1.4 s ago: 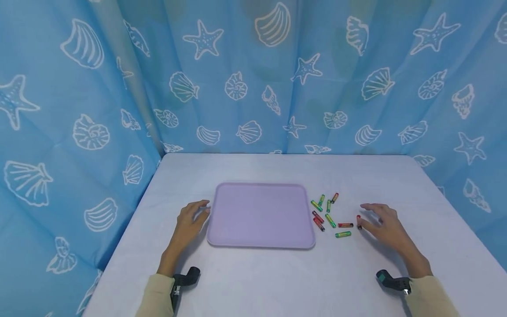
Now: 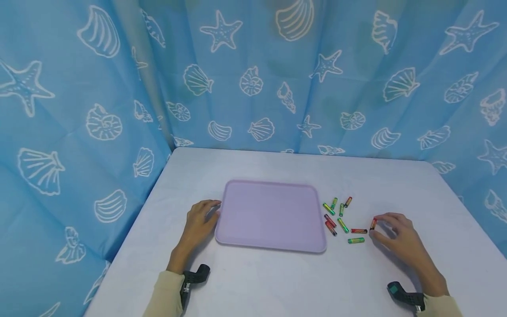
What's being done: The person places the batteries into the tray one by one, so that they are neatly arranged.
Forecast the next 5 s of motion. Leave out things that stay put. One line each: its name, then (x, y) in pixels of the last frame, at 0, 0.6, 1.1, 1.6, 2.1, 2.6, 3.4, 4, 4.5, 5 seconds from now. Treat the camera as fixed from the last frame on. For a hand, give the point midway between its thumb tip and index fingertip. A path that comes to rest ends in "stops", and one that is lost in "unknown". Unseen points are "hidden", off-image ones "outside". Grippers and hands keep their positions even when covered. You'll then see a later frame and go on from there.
red and black battery: (373, 224) (356, 217) (341, 212) (325, 210) (307, 208) (294, 209) (275, 210) (259, 209) (248, 202) (237, 203)
right hand: (370, 223) (354, 215) (340, 212) (326, 209) (309, 208) (296, 209) (277, 211) (262, 210) (251, 203) (240, 204)

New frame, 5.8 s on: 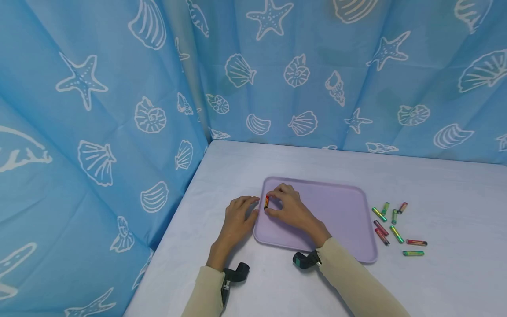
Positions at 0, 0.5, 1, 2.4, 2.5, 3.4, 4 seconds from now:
right hand: (270, 202) (266, 202) (280, 205) (354, 217) (361, 217) (413, 232) (421, 240)

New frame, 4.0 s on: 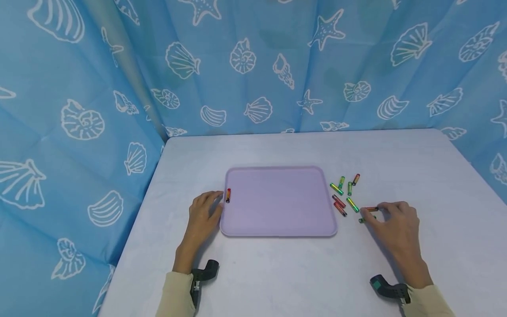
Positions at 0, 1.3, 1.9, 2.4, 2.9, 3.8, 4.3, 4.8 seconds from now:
red and black battery: (371, 209) (349, 198) (321, 195) (301, 192) (284, 191) (255, 192) (243, 194) (235, 196)
right hand: (371, 209) (348, 200) (322, 196) (302, 193) (286, 191) (258, 193) (246, 195) (238, 195)

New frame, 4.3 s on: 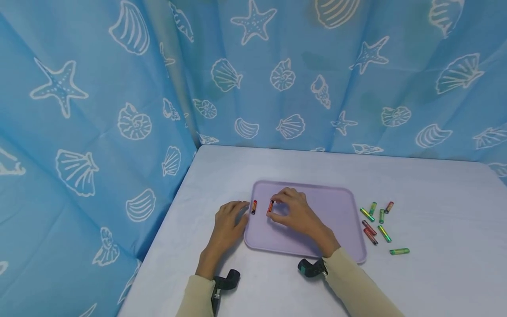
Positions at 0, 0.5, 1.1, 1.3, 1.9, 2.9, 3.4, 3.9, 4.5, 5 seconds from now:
red and black battery: (270, 207) (262, 207) stops
right hand: (273, 208) (266, 207) (263, 206) (262, 206) (261, 206) (297, 210) (325, 216) (349, 218) (374, 229) (374, 239)

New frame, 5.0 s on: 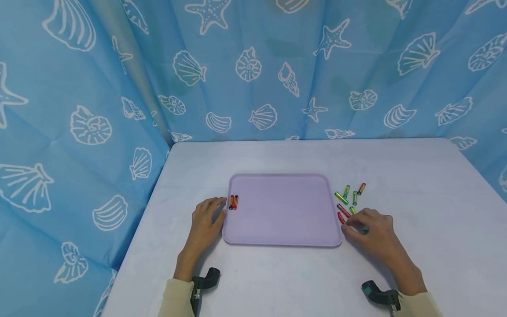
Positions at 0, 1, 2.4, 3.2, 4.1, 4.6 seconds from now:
red and black battery: (342, 219) (343, 221) (342, 214) (302, 204) (276, 201) (261, 202)
right hand: (346, 223) (343, 219) (343, 215) (305, 205) (279, 202) (265, 203)

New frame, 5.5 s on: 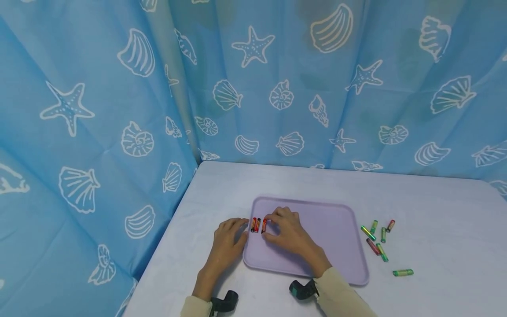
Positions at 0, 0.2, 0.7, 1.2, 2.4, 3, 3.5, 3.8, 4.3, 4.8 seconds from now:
red and black battery: (373, 247) (373, 247) (373, 247) (373, 247) (373, 247) (371, 243) (367, 244) (368, 244) (367, 243) (356, 237)
right hand: (268, 226) (267, 225) (266, 224) (285, 224) (370, 237) (373, 241) (369, 242) (369, 241) (368, 242) (357, 238)

